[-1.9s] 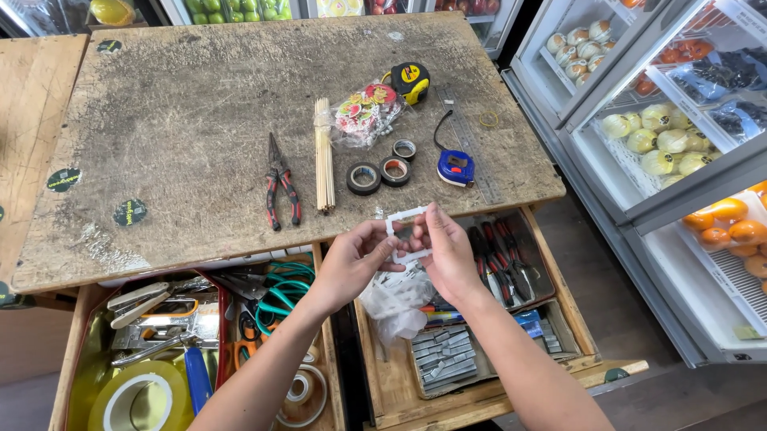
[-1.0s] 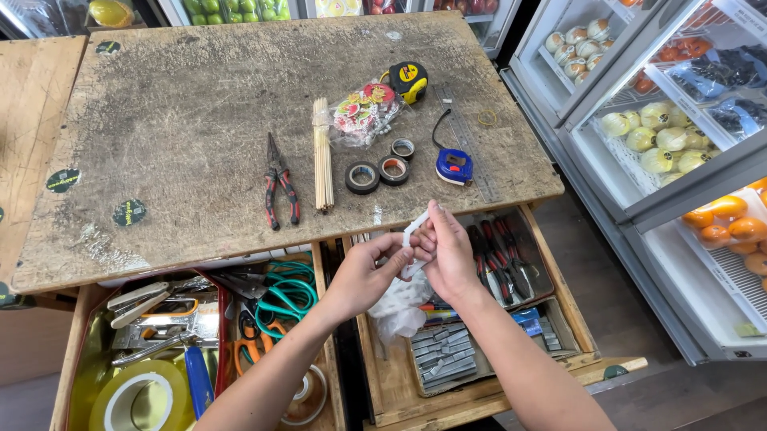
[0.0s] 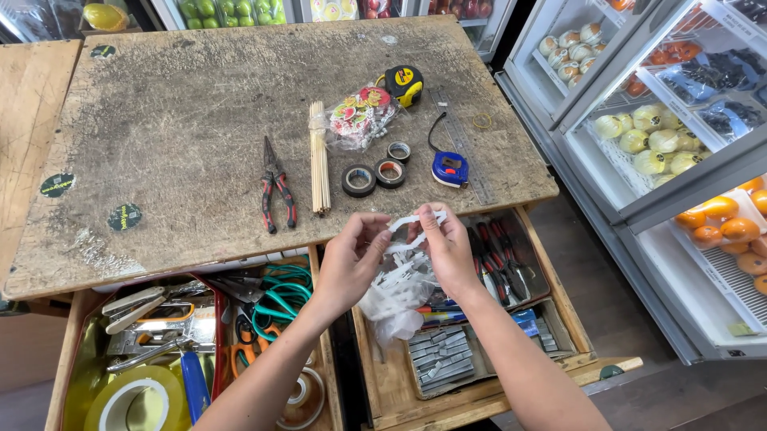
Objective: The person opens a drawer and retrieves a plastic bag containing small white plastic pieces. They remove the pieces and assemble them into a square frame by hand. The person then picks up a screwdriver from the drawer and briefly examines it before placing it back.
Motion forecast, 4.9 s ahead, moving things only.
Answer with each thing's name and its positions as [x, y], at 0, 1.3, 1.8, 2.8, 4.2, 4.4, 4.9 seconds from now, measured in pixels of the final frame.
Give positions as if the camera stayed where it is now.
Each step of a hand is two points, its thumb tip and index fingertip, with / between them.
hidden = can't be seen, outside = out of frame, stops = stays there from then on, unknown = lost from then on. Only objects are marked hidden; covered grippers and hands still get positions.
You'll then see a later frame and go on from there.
white plastic frame piece: [415, 227] [398, 225] [400, 224] [405, 258] [391, 263] [384, 267] hidden
clear bag of white plastic pieces: [397, 293] [397, 293] [397, 293] [397, 293] [397, 293] [398, 280] [414, 283]
left hand: [386, 234]/[387, 218] [376, 233]/[382, 216] [369, 224]/[374, 218] [407, 264]/[411, 246] [344, 265]/[351, 256] [355, 252]/[363, 245] [389, 272]/[405, 269]
right hand: [427, 207]/[414, 217] [409, 227]/[412, 218] [414, 214]/[411, 214] [400, 226]/[385, 230] [398, 271]/[379, 247] [400, 266]/[392, 255] [430, 270]/[436, 256]

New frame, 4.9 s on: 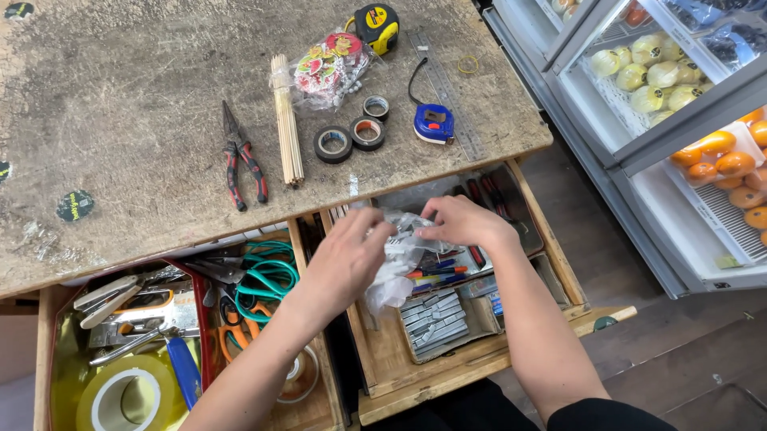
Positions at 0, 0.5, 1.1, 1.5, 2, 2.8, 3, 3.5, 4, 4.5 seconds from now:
clear bag of white plastic pieces: [395, 257] [401, 253] [396, 248] [397, 241] [382, 232] stops
black-handled screwdriver: hidden [443, 246] [437, 236] [433, 242] [439, 226] [451, 217] [459, 205] [454, 209] [467, 204] [498, 174]
left hand: [373, 243]/[390, 238] [385, 235]/[388, 222] [387, 235]/[377, 231] [379, 230]/[381, 210] [430, 250]/[431, 254] [431, 248]/[432, 248] [443, 247]/[443, 249] [451, 239]/[453, 240] [441, 262]/[440, 255] [489, 243]/[490, 237]
right hand: [417, 236]/[424, 219] [400, 200]/[394, 193] [454, 243]/[449, 232] [455, 241]/[452, 226] [454, 228]/[452, 224] [463, 223]/[461, 214] [467, 214]/[467, 206] [469, 216]/[469, 207] [469, 203]/[473, 202] [508, 161]/[498, 154]

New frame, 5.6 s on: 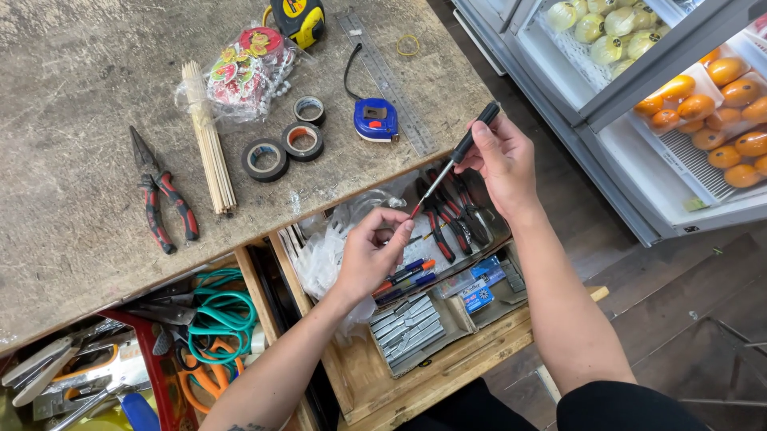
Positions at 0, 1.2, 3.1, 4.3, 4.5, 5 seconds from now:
black-handled screwdriver: [460, 151] [463, 147] [444, 157] [444, 205] [437, 205] [400, 249]
small red screwdriver: [413, 213] [414, 214] [391, 204] hidden hidden hidden
left hand: [409, 224]/[409, 221] [410, 226]/[409, 223] [393, 212]/[395, 202] [408, 259]/[408, 257] [398, 249]/[406, 240] [379, 218]/[383, 208]
right hand: [478, 126]/[470, 127] [481, 125]/[474, 127] [463, 138]/[457, 140] [431, 209]/[445, 208] [424, 217]/[439, 213] [412, 255]/[406, 243]

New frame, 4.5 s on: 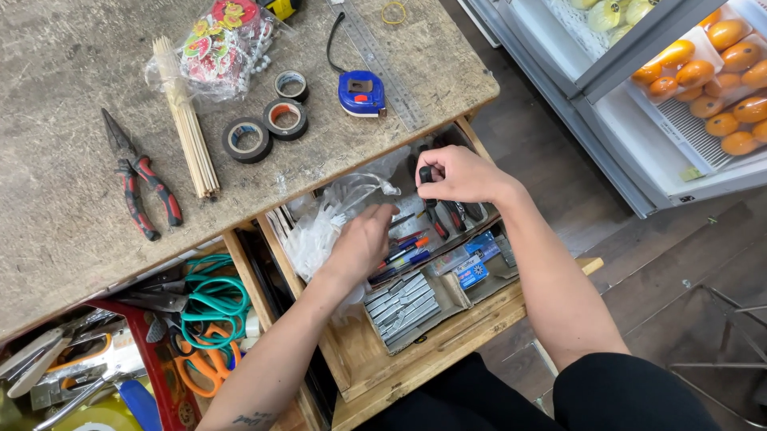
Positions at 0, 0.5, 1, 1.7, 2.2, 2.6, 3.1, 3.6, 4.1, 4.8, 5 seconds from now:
black-handled screwdriver: [427, 178] [391, 226] stops
small metal wire piece: hidden hidden hidden hidden hidden hidden [419, 218] [388, 198] [385, 191] [379, 192] [377, 188]
left hand: [390, 227]/[399, 218] [369, 196]/[373, 185] [374, 194]/[376, 187] [386, 246]/[388, 245] [392, 233]/[393, 232] [394, 232]/[395, 227] [398, 205]/[400, 174] [370, 194]/[371, 187] [386, 202]/[381, 198] [390, 196]/[394, 199] [385, 194]/[391, 194]
right hand: [415, 193]/[430, 188] [404, 232]/[398, 221] [377, 246]/[379, 243] [455, 189]/[453, 182] [456, 191]/[457, 193] [460, 213]/[462, 208] [418, 216]/[433, 200] [396, 187]/[429, 173] [383, 169]/[416, 177] [373, 183]/[372, 177] [373, 183]/[373, 179]

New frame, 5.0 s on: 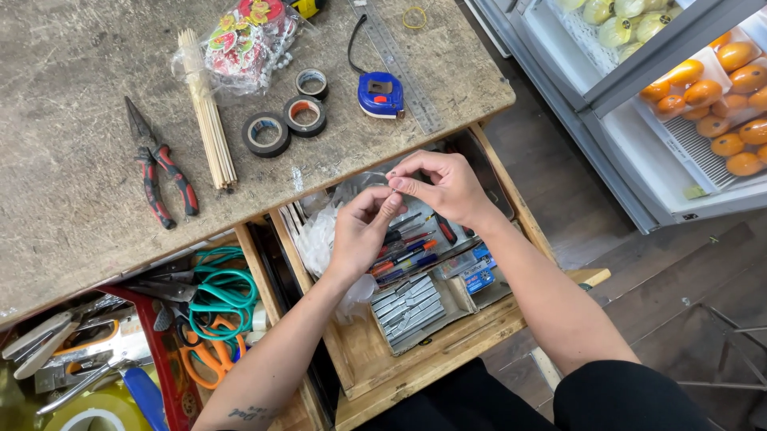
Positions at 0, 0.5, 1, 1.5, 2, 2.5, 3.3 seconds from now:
left hand: [403, 193]/[408, 195] [403, 200]/[405, 198] [403, 199]/[405, 188] [407, 208]/[413, 200] [466, 280]/[484, 264] [443, 269]/[439, 271] [443, 288]/[448, 291]
right hand: [392, 182]/[392, 178] [398, 183]/[399, 180] [403, 180]/[404, 174] [461, 179]/[470, 159] [482, 167]/[483, 156] [467, 175]/[468, 164] [454, 181]/[453, 175]

